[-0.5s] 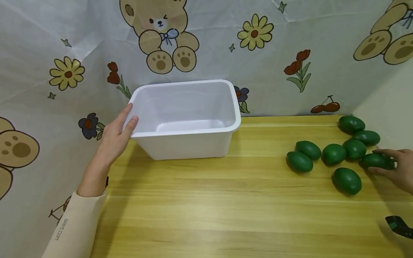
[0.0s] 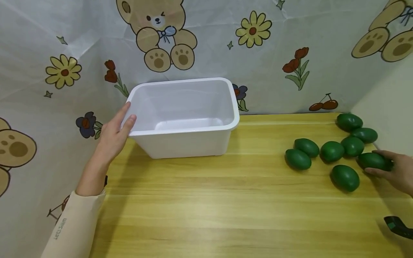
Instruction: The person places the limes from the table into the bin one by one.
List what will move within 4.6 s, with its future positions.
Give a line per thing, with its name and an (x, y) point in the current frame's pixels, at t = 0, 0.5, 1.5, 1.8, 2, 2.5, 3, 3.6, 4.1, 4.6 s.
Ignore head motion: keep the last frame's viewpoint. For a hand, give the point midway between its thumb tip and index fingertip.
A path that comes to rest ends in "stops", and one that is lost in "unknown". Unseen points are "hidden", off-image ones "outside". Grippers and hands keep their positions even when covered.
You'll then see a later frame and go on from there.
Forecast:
green lime: (374, 162) (353, 149) (303, 118) (279, 112) (268, 107) (245, 103) (224, 110) (188, 120) stops

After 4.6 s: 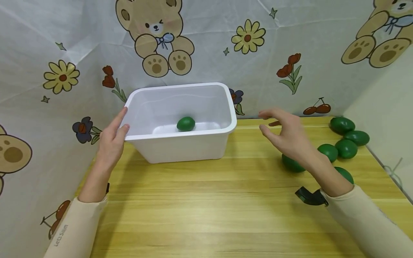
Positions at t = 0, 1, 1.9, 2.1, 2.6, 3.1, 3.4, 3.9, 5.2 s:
green lime: (343, 177) (343, 177) (343, 177) (343, 177) (340, 178) (335, 162) (324, 149) (306, 133) (253, 113)
right hand: (263, 121) (324, 141) (340, 165) (338, 169) (339, 177) (336, 161) (329, 148) (309, 132) (250, 111)

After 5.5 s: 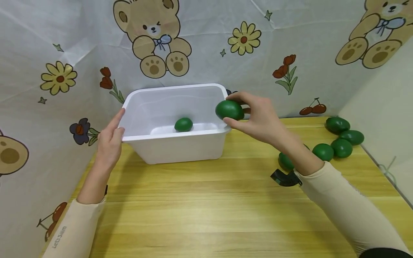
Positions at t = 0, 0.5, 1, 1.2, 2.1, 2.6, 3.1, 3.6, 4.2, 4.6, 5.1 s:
green lime: (230, 111) (222, 115) (207, 123) stops
green lime: (323, 153) (323, 153) (323, 153) (323, 153) (323, 153) (323, 153) (323, 153) (320, 155) (322, 154) (322, 141) (299, 123)
right hand: (229, 112) (220, 116) (236, 116) (248, 118) (286, 134) (316, 139) (336, 144) (324, 153) (321, 153) (323, 140) (299, 122)

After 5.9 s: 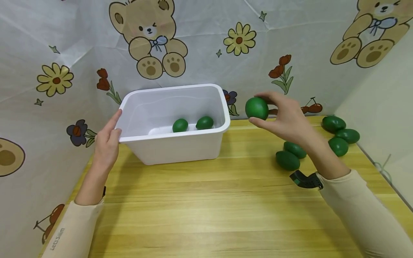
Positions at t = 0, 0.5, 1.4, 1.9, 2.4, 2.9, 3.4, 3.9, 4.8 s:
green lime: (257, 109) (235, 106) (190, 121) (157, 131) stops
green lime: (295, 150) (295, 150) (295, 150) (295, 150) (295, 150) (295, 150) (295, 150) (295, 147) (269, 116)
right hand: (257, 109) (234, 106) (223, 113) (246, 118) (272, 126) (292, 133) (298, 142) (296, 144) (271, 114)

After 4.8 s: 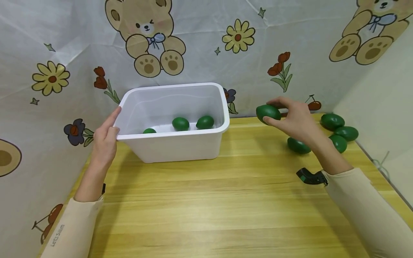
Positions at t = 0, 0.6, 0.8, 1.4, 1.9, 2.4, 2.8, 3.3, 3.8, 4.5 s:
green lime: (268, 114) (244, 93) (236, 90) (209, 97) hidden hidden hidden hidden hidden hidden
green lime: (299, 145) (299, 145) (299, 145) (299, 145) (299, 145) (299, 145) (299, 145) (295, 149) (288, 147) (267, 110)
right hand: (270, 112) (246, 90) (237, 87) (217, 87) (243, 96) (271, 109) (286, 125) (296, 144) (291, 144) (272, 107)

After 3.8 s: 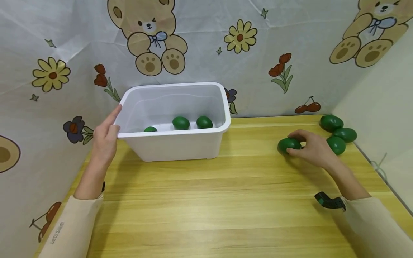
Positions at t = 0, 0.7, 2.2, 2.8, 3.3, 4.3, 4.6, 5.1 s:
green lime: (289, 147) (269, 110) (210, 126) hidden hidden hidden hidden hidden
right hand: (291, 144) (273, 107) (228, 91) (265, 106) (289, 118) (339, 134) (343, 139) (328, 143)

